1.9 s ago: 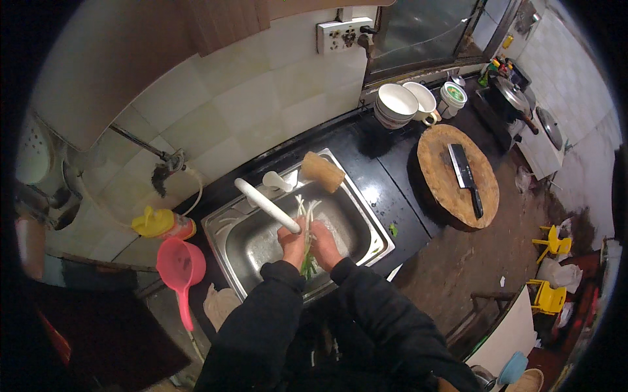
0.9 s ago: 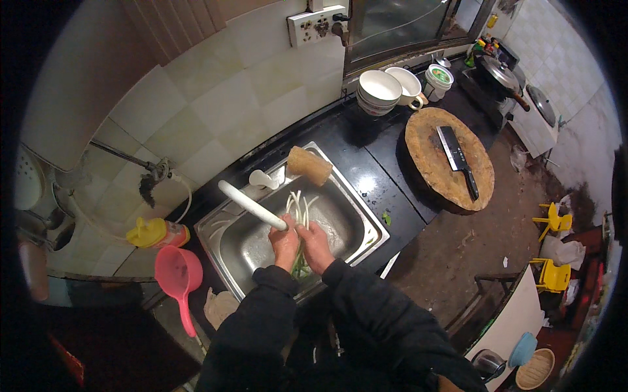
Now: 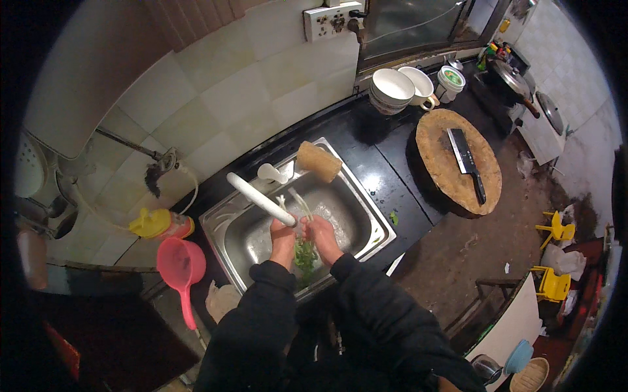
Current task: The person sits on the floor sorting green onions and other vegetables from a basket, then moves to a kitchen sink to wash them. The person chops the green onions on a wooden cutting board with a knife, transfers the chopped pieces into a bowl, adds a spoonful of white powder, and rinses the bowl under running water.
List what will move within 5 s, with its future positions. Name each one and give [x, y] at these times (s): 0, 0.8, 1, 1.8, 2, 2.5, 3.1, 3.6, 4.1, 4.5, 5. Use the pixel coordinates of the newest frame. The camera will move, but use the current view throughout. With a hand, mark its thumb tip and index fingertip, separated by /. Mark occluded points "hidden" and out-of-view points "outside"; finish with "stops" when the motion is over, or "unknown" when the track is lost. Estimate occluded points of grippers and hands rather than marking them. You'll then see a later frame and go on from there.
bunch of green onions: [304, 245] [297, 256] [295, 213] [278, 251] [274, 263] [239, 281] [307, 247] [309, 245] [305, 253] [298, 249] [291, 244]
left hand: [291, 214]/[294, 218] [298, 214]/[294, 208] [310, 218]/[301, 209] [255, 244]/[267, 255] [234, 259]/[248, 271] [158, 279]/[175, 292] [302, 215]/[308, 211] [305, 214]/[313, 211] [305, 217]/[310, 216] [284, 201]/[294, 210] [286, 220]/[291, 217]
right hand: [307, 220]/[302, 225] [292, 207]/[287, 195] [296, 200]/[290, 198] [283, 222]/[282, 226] [281, 232]/[283, 226] [333, 201]/[332, 210] [305, 210]/[298, 210] [308, 207]/[304, 199] [297, 206]/[290, 204] [303, 204]/[297, 188] [284, 238]/[284, 242]

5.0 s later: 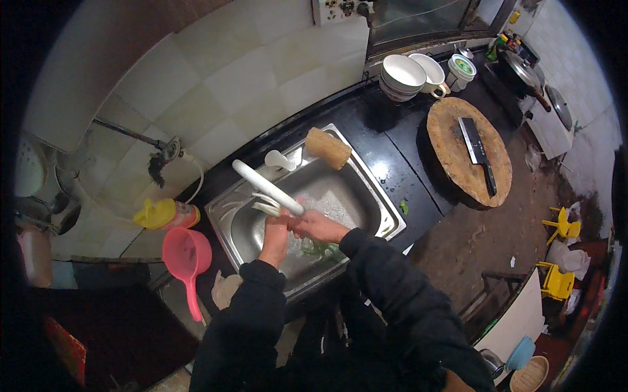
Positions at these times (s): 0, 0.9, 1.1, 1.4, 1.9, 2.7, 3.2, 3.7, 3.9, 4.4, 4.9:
bunch of green onions: [299, 233] [219, 245] [293, 228] [320, 234] [318, 229] [309, 230] [312, 239] [295, 236] [280, 260] [298, 250] [311, 226]
left hand: [294, 208]/[299, 205] [162, 219]/[171, 224] [262, 195]/[271, 201] [312, 206]/[314, 203] [311, 198]/[306, 207] [302, 192]/[303, 191] [306, 196]/[305, 186] [280, 234]/[289, 244] [238, 255]/[250, 266] [281, 224]/[282, 224] [319, 218]/[308, 208]
right hand: [291, 227]/[291, 231] [336, 216]/[336, 214] [304, 218]/[299, 205] [318, 219]/[317, 210] [315, 211]/[312, 211] [309, 201]/[311, 188] [298, 197]/[290, 183] [290, 225]/[288, 230] [305, 221]/[307, 217] [311, 204]/[305, 199] [323, 202]/[307, 201]

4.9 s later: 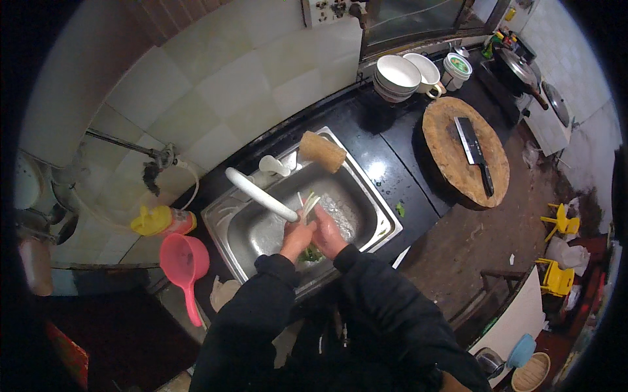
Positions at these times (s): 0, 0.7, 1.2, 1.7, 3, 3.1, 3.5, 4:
bunch of green onions: [307, 230] [304, 226] [283, 235] [262, 245] [169, 295] [166, 300] [177, 281] [179, 274]
left hand: [315, 222]/[304, 212] [301, 212]/[297, 197] [276, 222]/[274, 221] [249, 232]/[255, 229] [99, 266]/[119, 259] [99, 273]/[117, 265] [140, 259]/[146, 256] [153, 257]/[158, 252]
right hand: [318, 206]/[302, 205] [295, 192]/[290, 201] [283, 193]/[281, 185] [311, 210]/[295, 197] [295, 260]/[297, 256] [306, 259]/[311, 256] [314, 256]/[318, 254] [316, 264]/[322, 262]

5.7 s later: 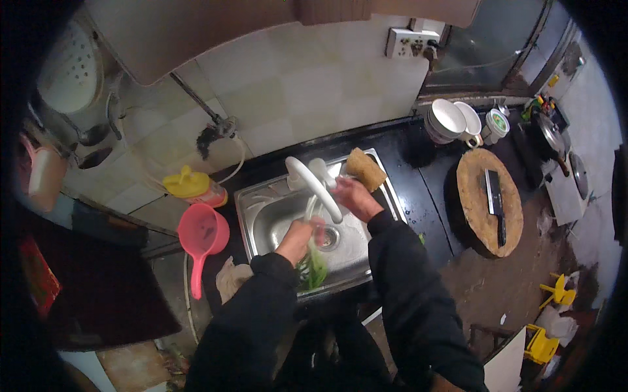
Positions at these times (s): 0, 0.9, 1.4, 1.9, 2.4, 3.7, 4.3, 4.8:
bunch of green onions: [312, 247] [252, 230] [265, 230] [254, 225] [259, 219] [265, 240] [321, 225] [531, 291]
left hand: [316, 214]/[321, 222] [187, 185]/[207, 199] [228, 182]/[242, 194] [196, 189]/[210, 198] [200, 180]/[215, 198] [258, 201]/[270, 219] [316, 274]/[309, 248] [462, 305]/[463, 301]
right hand: [339, 192]/[336, 185] [358, 215]/[350, 207] [313, 263]/[311, 225] [304, 250]/[304, 247] [317, 254]/[316, 247] [280, 258]/[288, 219] [320, 229]/[304, 245] [559, 285]/[547, 285]

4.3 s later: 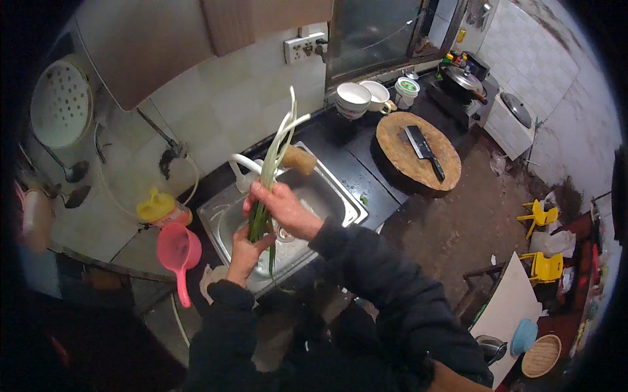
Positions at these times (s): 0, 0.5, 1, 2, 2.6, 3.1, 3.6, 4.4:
bunch of green onions: [263, 191] [481, 195] [499, 185] [464, 94] [450, 172] [453, 171] [479, 152] [409, 128]
black-handled cleaver: [423, 150] [423, 150] [423, 150] [412, 149] [433, 143] [449, 160] [447, 156] [428, 167]
left hand: [274, 239]/[263, 222] [417, 232]/[417, 230] [436, 177]/[436, 175] [412, 178]/[398, 170] [436, 180]/[427, 177] [445, 186]/[440, 187] [443, 180]/[438, 180] [429, 202]/[422, 203]
right hand: [257, 184]/[252, 204] [504, 178]/[492, 184] [523, 190]/[518, 190] [475, 96]/[467, 96] [467, 170]/[462, 172] [465, 170]/[461, 171] [479, 152]/[476, 153] [419, 123]/[417, 121]

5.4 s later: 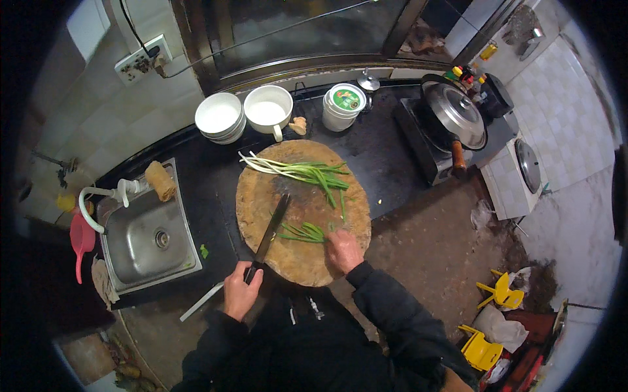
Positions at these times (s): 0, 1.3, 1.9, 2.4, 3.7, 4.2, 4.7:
black-handled cleaver: [269, 235] [326, 258] [292, 242] [314, 261] [310, 258] [314, 254] [292, 249]
cut green onion tops: [307, 233] [336, 240] [320, 247] [328, 240] [324, 242] [321, 242] [316, 244]
left hand: [260, 272]/[251, 266] [307, 284]/[300, 278] [280, 274]/[271, 270] [297, 283]/[289, 280] [292, 288]/[285, 284] [296, 282]/[288, 279] [278, 280]/[270, 277]
right hand: [329, 246]/[330, 235] [358, 249]/[362, 247] [334, 257]/[334, 246] [337, 258]/[338, 251] [331, 257]/[332, 249] [332, 263]/[330, 255] [322, 245]/[321, 236]

